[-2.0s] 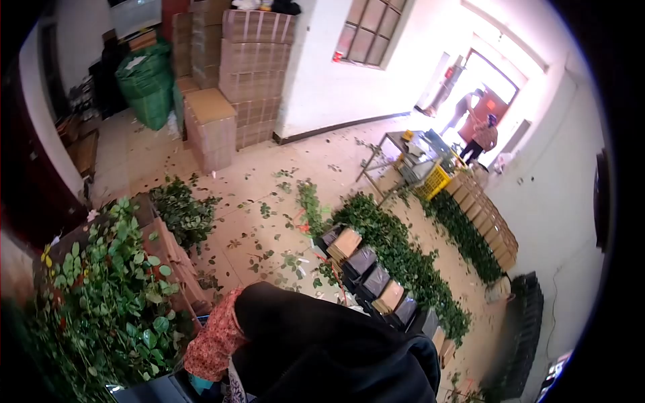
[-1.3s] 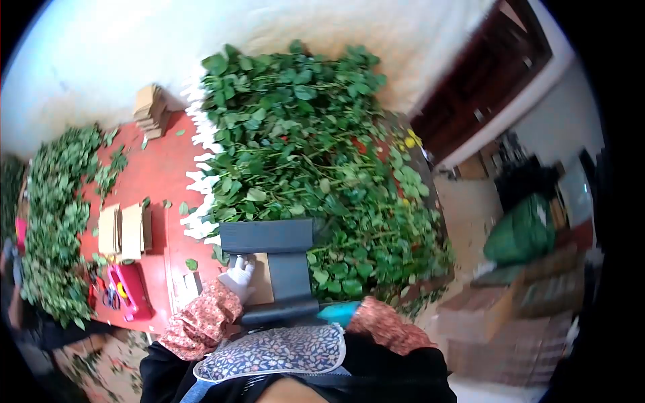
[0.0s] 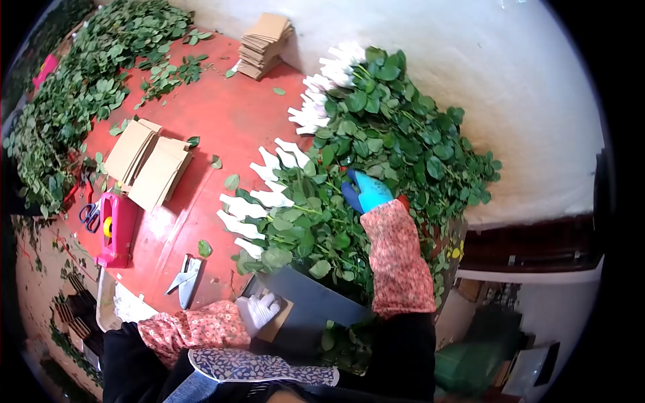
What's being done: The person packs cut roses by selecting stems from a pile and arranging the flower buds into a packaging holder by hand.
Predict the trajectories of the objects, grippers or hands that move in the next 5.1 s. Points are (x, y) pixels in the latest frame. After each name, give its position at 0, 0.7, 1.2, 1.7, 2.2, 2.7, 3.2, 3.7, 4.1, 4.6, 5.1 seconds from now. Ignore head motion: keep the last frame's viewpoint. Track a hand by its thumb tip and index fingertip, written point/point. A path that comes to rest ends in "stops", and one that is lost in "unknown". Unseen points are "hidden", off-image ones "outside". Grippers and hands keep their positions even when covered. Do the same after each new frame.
leafy rose with white netted bud: (338, 183) (348, 185) (375, 150) (499, 266) (366, 326) (304, 351) (311, 349) (320, 348) stops
bunch of leafy roses with white netted buds: (398, 126) (398, 126) (398, 126) (398, 126) (398, 126) (398, 126) (398, 126) (398, 126) (394, 136) (371, 178) (377, 165)
left hand: (268, 308)/(277, 302) (265, 310)/(276, 303) (264, 314)/(276, 300) (260, 324)/(279, 302) (267, 313)/(278, 296) (259, 310)/(276, 295) (268, 340)/(277, 297) (267, 328)/(277, 301) (270, 312)/(274, 303) (268, 321)/(276, 301) (269, 337)/(276, 300)
right hand: (346, 187)/(352, 173) (348, 179)/(352, 170) (383, 176)/(385, 164) (510, 281)/(513, 264) (396, 350)/(393, 334) (326, 364)/(320, 352) (323, 358)/(324, 352) (394, 151)/(399, 146) (404, 144)/(405, 132) (365, 203)/(366, 195) (369, 179)/(374, 164)

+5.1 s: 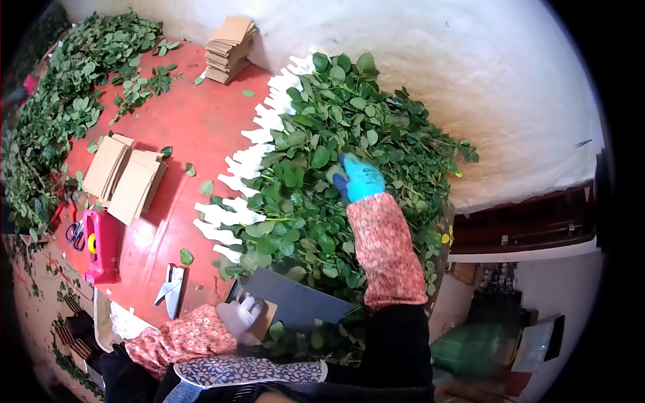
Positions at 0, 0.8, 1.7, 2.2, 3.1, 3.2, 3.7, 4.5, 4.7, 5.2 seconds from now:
leafy rose with white netted bud: (338, 186) (337, 192) (357, 206) (333, 223) hidden hidden hidden hidden hidden hidden
leafy rose with white netted bud: hidden hidden hidden (344, 234) (335, 221) (339, 233) (331, 232) hidden hidden hidden
leafy rose with white netted bud: (317, 223) (317, 223) (317, 223) (317, 223) (317, 223) (317, 223) (318, 219) (329, 342) (311, 341) (316, 343)
left hand: (257, 340)/(259, 302) (255, 341)/(259, 303) (256, 345)/(259, 302) (255, 343)/(260, 302) (253, 342)/(259, 302) (253, 342)/(259, 301) (254, 343)/(259, 303) (253, 338)/(258, 298) (251, 338)/(256, 298) (256, 341)/(254, 325)
right hand: (341, 172)/(345, 156) (354, 191)/(348, 169) (364, 227)/(369, 202) (351, 238)/(352, 224) (345, 240)/(351, 218) (352, 237)/(359, 217) (295, 211)/(313, 207) (310, 347)/(316, 342) (297, 344)/(303, 342) (331, 328)/(335, 322)

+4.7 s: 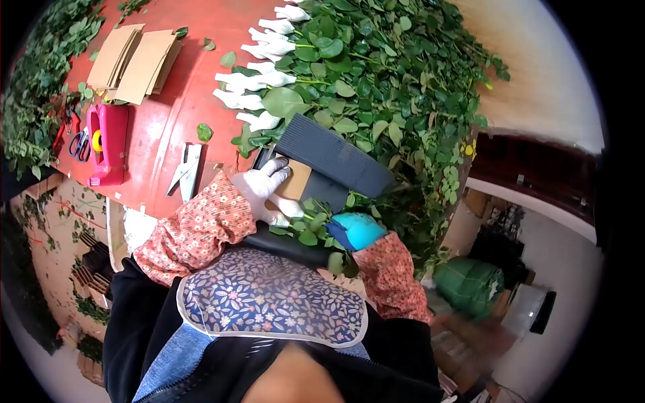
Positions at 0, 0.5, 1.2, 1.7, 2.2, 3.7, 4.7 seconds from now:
large-leaved rose with white netted bud: (338, 133) (338, 133) (371, 117) (355, 117) (338, 107) hidden hidden
leafy rose with white netted bud: hidden hidden (369, 67) (369, 67) (369, 67) (473, 147) (481, 159)
left hand: (278, 218)/(285, 169) (283, 225)/(281, 205) (287, 224)/(290, 208) (287, 225)/(293, 208) (284, 221)/(289, 209) (290, 231)/(294, 209) (287, 213)/(286, 200)
right hand: (329, 228)/(334, 228) (377, 199)/(381, 192) (402, 133)/(399, 106) (369, 142)/(367, 130) (372, 92)/(379, 78) (469, 155)/(475, 137) (473, 170)/(485, 156)

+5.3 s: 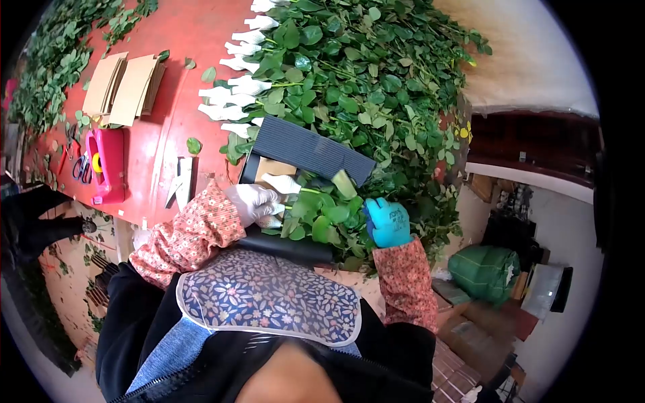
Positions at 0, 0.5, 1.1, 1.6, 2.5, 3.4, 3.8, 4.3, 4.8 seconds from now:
leafy rose with white netted bud: hidden (332, 143) (361, 157) (521, 146) (540, 275) hidden hidden hidden hidden
leafy rose with white netted bud: hidden hidden hidden hidden hidden (331, 66) (331, 66) (328, 65) (339, 40)
left hand: (271, 210)/(280, 203) (269, 209)/(277, 184) (277, 214)/(286, 186) (277, 216)/(282, 190) (276, 217)/(280, 200) (284, 189)/(279, 190) (289, 188)/(278, 191) (279, 197)/(277, 194) (282, 191)/(275, 191)
right hand: (370, 218)/(368, 207) (355, 219)/(353, 206) (375, 172)/(368, 158) (516, 159)/(514, 149) (552, 264)/(554, 258) (354, 130)/(358, 126) (354, 121)/(351, 115) (327, 66)/(330, 64) (348, 53)/(349, 46)

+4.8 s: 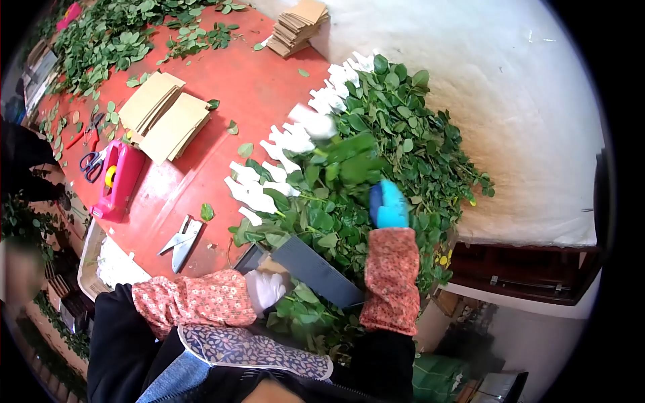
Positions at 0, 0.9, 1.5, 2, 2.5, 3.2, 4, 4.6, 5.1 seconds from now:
leafy rose with white netted bud: (371, 173) (333, 314) (333, 312) (404, 327) (394, 232) (347, 211) hidden hidden hidden
leafy rose with white netted bud: hidden hidden hidden hidden hidden (337, 197) (470, 219) (489, 210) (373, 243)
left hand: (277, 290)/(272, 288) (265, 297)/(260, 289) (266, 297)/(284, 282) (282, 282)/(281, 273) (277, 292)/(285, 281) (283, 288)/(285, 279) (268, 307)/(285, 282) (268, 300)/(287, 282) (267, 292)/(285, 281)
right hand: (373, 189)/(377, 182) (342, 325)/(345, 317) (338, 324)/(336, 310) (403, 326)/(403, 320) (400, 239)/(401, 236) (327, 199)/(326, 192) (500, 224)/(500, 209) (521, 208)/(517, 193) (360, 244)/(360, 232)

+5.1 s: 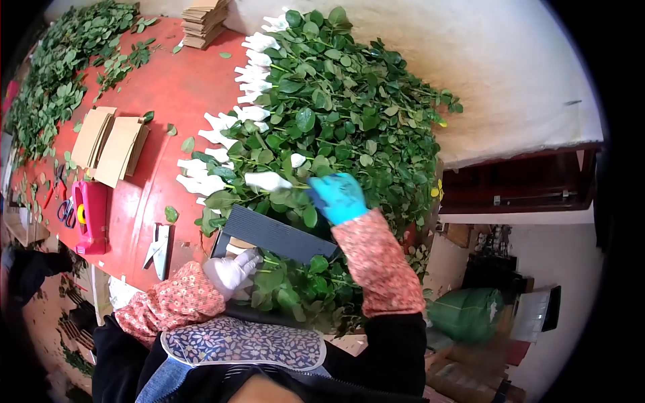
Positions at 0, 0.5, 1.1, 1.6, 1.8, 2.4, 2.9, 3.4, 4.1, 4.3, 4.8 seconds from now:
leafy rose with white netted bud: (333, 191) (331, 197) (331, 197) (329, 200) (335, 195) (318, 159) (309, 142) (316, 128) stops
leafy rose with white netted bud: (353, 169) (353, 169) (380, 160) (400, 191) (405, 207) (406, 228) (326, 181) (306, 176) (297, 169) (300, 179) (300, 179)
left hand: (243, 273)/(257, 256) (247, 278)/(256, 257) (243, 276)/(257, 258) (279, 221)/(273, 194) (296, 216)/(281, 189) (280, 155)/(282, 138) (256, 127)/(263, 112) (197, 201)/(206, 187) (207, 203)/(214, 182) (205, 199)/(214, 181) (212, 189)/(220, 180)
right hand: (318, 196)/(313, 183) (327, 147)/(326, 134) (369, 139)/(365, 135) (396, 172)/(393, 159) (398, 194)/(406, 174) (397, 227)/(406, 209) (292, 176)/(291, 162) (268, 174)/(269, 169) (240, 163)/(246, 159) (242, 171)/(247, 167) (345, 168)/(340, 157)

